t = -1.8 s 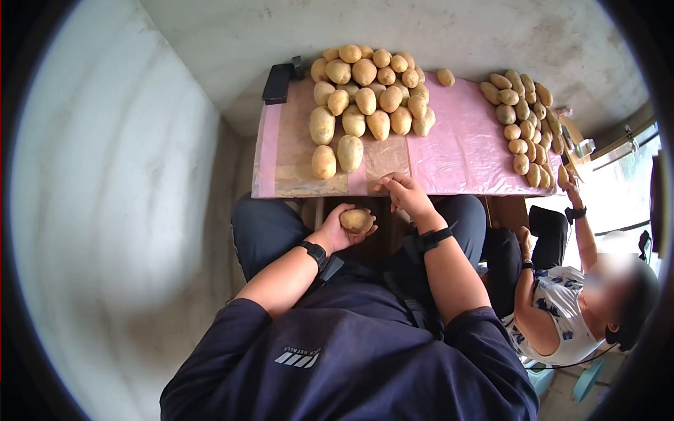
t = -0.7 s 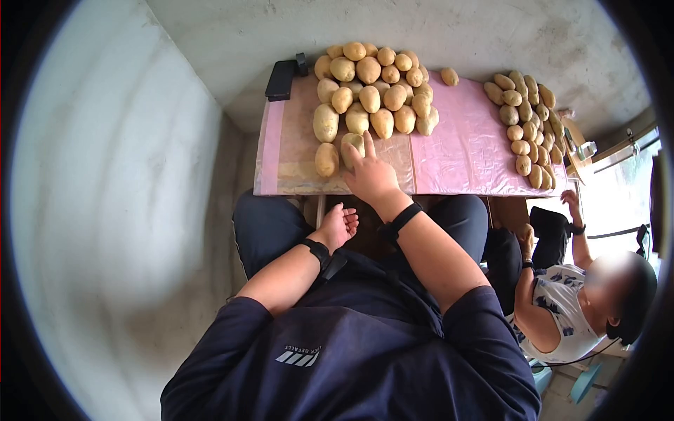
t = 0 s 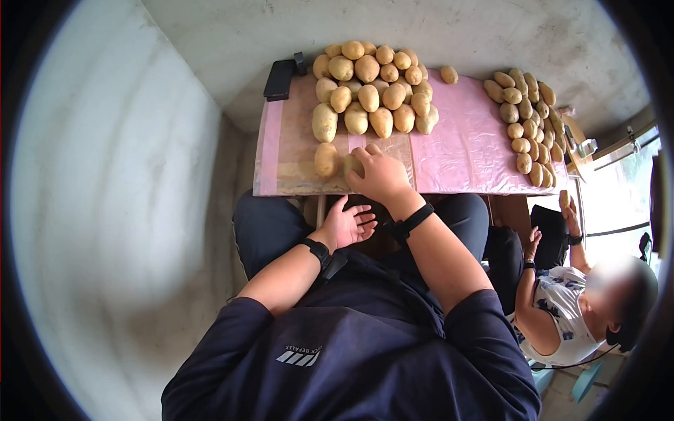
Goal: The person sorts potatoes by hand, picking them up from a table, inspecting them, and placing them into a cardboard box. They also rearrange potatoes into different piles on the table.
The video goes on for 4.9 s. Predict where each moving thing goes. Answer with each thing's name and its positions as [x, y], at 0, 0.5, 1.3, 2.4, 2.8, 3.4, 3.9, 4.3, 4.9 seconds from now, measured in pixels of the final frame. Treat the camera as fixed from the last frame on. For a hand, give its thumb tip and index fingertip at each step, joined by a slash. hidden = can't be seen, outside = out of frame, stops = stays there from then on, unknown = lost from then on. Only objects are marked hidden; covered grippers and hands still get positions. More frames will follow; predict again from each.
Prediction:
greenish oval potato: [353, 168] [359, 212] hidden hidden hidden hidden hidden hidden hidden
golden oval potato: [326, 160] [326, 160] [326, 160] [352, 220] [368, 234] [346, 219] hidden hidden hidden
pale lumpy potato: [427, 120] [427, 120] [427, 120] [427, 120] [427, 120] [427, 120] [428, 118] [426, 117] [419, 145]
left hand: [346, 196]/[366, 208] [349, 192]/[375, 204] [332, 195]/[341, 201] [344, 204]/[366, 212] [349, 207]/[367, 218] [342, 212]/[343, 209] [344, 210]/[347, 211] [345, 206]/[349, 209] [351, 204]/[355, 208]
right hand: [354, 176]/[359, 155] [346, 179]/[352, 168] [314, 195]/[308, 169] [347, 196]/[354, 188] [366, 191]/[369, 191] [430, 150]/[449, 126] [425, 128]/[443, 109] [422, 125]/[437, 104] [418, 161]/[428, 129]

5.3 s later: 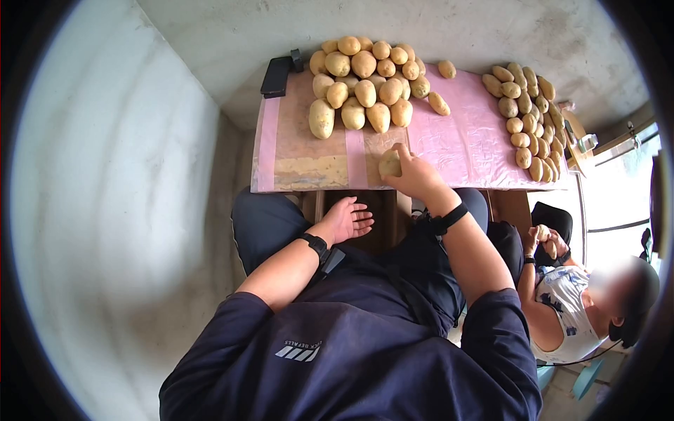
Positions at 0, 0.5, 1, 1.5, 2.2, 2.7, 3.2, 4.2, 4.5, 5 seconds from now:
pale lumpy potato: [390, 164] [363, 219] hidden hidden hidden hidden hidden hidden hidden hidden
small oblong yellow potato: [438, 103] [438, 103] [438, 103] [436, 101] [440, 107] [411, 149] [371, 213] hidden hidden hidden
left hand: [354, 198]/[365, 206] [359, 199]/[370, 214] [346, 201]/[351, 205] [348, 203]/[351, 208] [350, 205]/[353, 210] [352, 202]/[356, 208] [351, 192]/[371, 200] [343, 196]/[350, 199] [345, 196]/[352, 199] [339, 194]/[351, 200]
right hand: [389, 179]/[396, 147] [395, 146]/[399, 135] [403, 127]/[417, 102] [417, 110]/[427, 93] [428, 127]/[430, 114] [417, 171]/[413, 169] [384, 210]/[377, 201] [392, 112]/[395, 81] [391, 110]/[388, 80] [387, 105]/[385, 96]

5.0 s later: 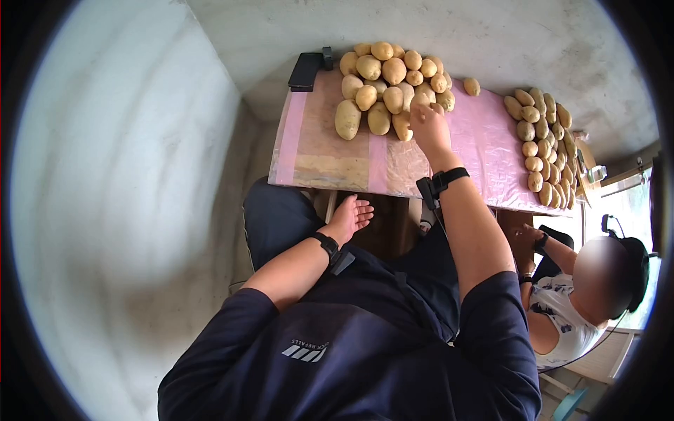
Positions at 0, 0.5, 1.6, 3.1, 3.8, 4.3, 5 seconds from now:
tan egg-shaped potato: [419, 104] [352, 218] hidden hidden hidden hidden hidden
tan oval potato: [429, 125] [429, 125] [442, 130] [374, 219] hidden hidden hidden
left hand: [356, 196]/[367, 203] [361, 197]/[382, 201] [359, 207]/[365, 212] [377, 205]/[383, 210] [355, 199]/[356, 203] [359, 197]/[363, 202] [359, 198]/[364, 203]
right hand: [415, 116]/[413, 107] [398, 206]/[395, 193] [434, 146]/[441, 120] [394, 179]/[392, 173] [392, 112]/[407, 90] [391, 106]/[398, 86] [397, 110]/[391, 95]

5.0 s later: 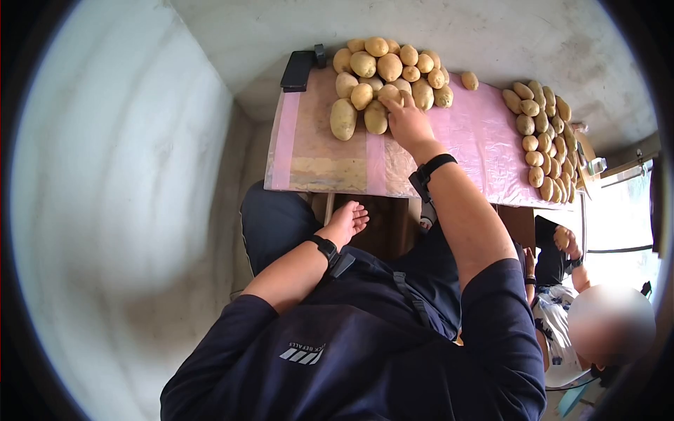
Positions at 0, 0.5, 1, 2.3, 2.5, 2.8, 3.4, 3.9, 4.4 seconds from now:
smooth yellow oval potato: [389, 96] [398, 104] [384, 205] hidden hidden hidden hidden hidden hidden
tapered golden potato: [400, 124] [400, 124] [400, 124] [400, 121] [397, 135] [398, 163] [382, 190] [364, 213] [361, 218]
left hand: [356, 202]/[362, 208] [356, 200]/[362, 206] [373, 197]/[393, 211] [361, 206]/[362, 210] [360, 206]/[362, 210] [363, 203]/[371, 211] [364, 197]/[384, 208] [365, 197]/[369, 207] [369, 206]/[362, 208]
right hand: [394, 113]/[386, 97] [402, 113]/[396, 104] [409, 191]/[399, 191] [396, 134]/[391, 115] [398, 150]/[395, 125] [399, 176]/[397, 157] [382, 205]/[380, 182] [380, 195]/[381, 175] [382, 140]/[401, 114]

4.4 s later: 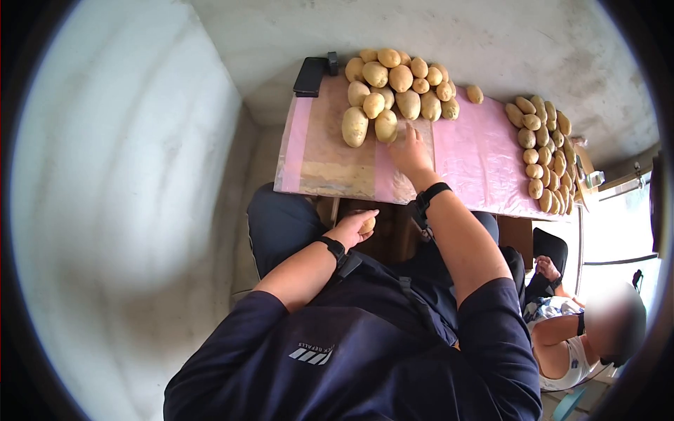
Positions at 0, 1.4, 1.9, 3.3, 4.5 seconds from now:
yellow-green oval potato: [385, 125] [395, 125] [395, 141] hidden hidden
small yellow egg-shaped potato: [374, 105] [374, 105] [374, 105] [395, 117] [382, 225]
left hand: [376, 211]/[369, 213] [367, 213]/[369, 217] [366, 214]/[369, 218] [364, 209]/[368, 215] [372, 202]/[393, 213]
right hand: [391, 146]/[409, 123] [385, 140]/[398, 113] [386, 149]/[396, 133] [381, 140]/[386, 110] [382, 199]/[392, 193]

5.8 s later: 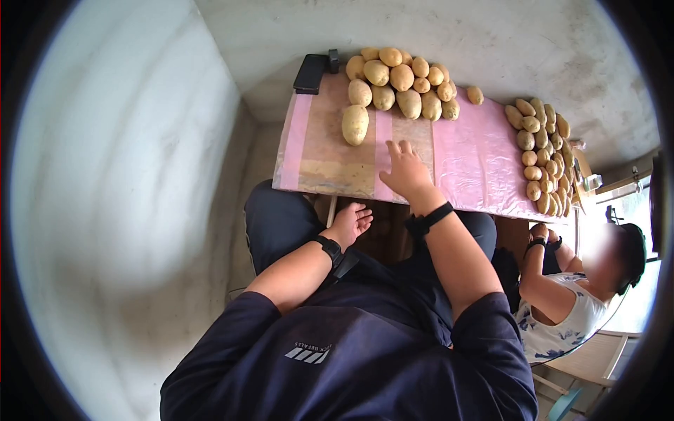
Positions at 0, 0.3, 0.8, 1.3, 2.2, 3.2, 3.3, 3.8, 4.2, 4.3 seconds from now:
large pale oblong potato: [355, 124] [355, 124] [351, 125] [352, 121] [354, 124] [375, 230] [374, 233] hidden hidden hidden
left hand: [359, 204]/[365, 205] [357, 201]/[362, 204] [359, 199]/[365, 203] [360, 201]/[367, 205] [357, 204]/[365, 207] [375, 208]/[385, 216] [377, 215]/[382, 222] [365, 209]/[368, 211] [367, 213]/[370, 216] [367, 213]/[370, 216]
right hand: [387, 174]/[390, 143] [373, 146]/[373, 112] [367, 135]/[357, 106] [348, 135]/[351, 114] [353, 150]/[346, 131] [392, 218]/[386, 204] [394, 214]/[390, 201] [389, 232]/[387, 213] [399, 212]/[396, 199] [403, 206]/[402, 194]

